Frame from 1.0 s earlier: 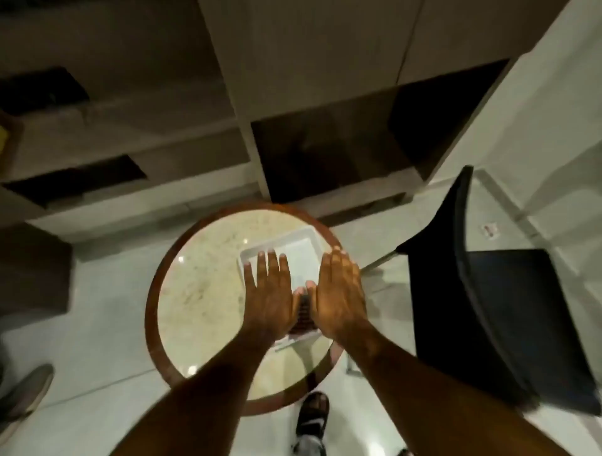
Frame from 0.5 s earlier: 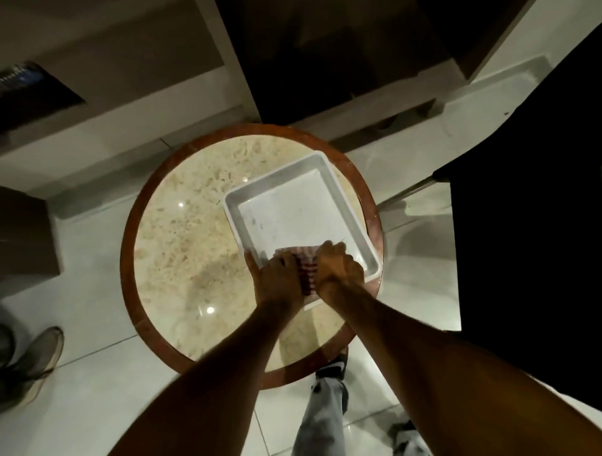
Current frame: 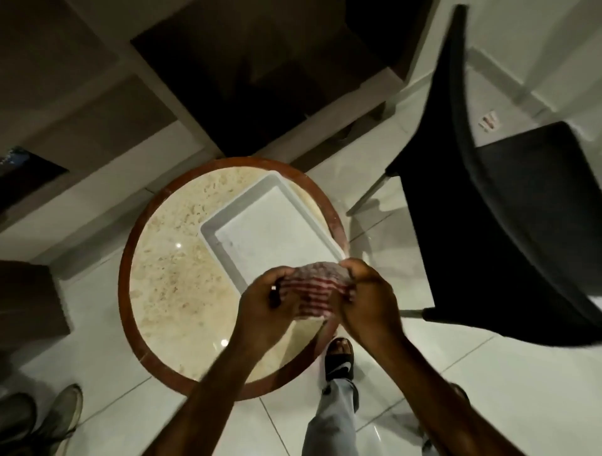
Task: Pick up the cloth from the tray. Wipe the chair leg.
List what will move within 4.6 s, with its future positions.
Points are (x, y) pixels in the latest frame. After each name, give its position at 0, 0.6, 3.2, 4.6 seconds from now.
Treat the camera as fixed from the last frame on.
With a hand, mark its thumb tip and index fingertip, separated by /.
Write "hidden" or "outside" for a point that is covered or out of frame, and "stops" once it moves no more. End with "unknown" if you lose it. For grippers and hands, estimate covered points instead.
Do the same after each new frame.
red and white checkered cloth: (316, 290) outside (532, 292) (427, 326)
left hand: (301, 290)/(297, 277) outside outside (462, 327)/(444, 297)
right hand: (331, 289)/(334, 267) outside (543, 300)/(536, 290) (405, 332)/(433, 324)

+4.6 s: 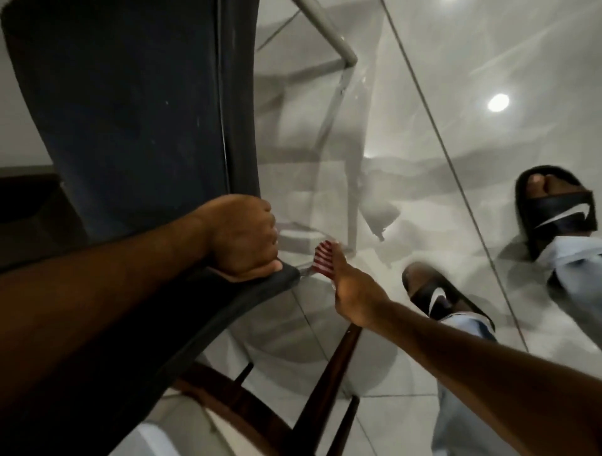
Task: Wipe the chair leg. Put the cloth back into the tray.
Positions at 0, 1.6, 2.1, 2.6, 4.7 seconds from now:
red and white checkered cloth: (325, 260) (345, 284) (358, 294) (372, 304) outside
left hand: (288, 268)/(264, 250) (276, 258)/(263, 243) (284, 253)/(257, 247) (281, 255)/(257, 244) outside
right hand: (332, 287)/(333, 235) (343, 287)/(347, 273) unknown

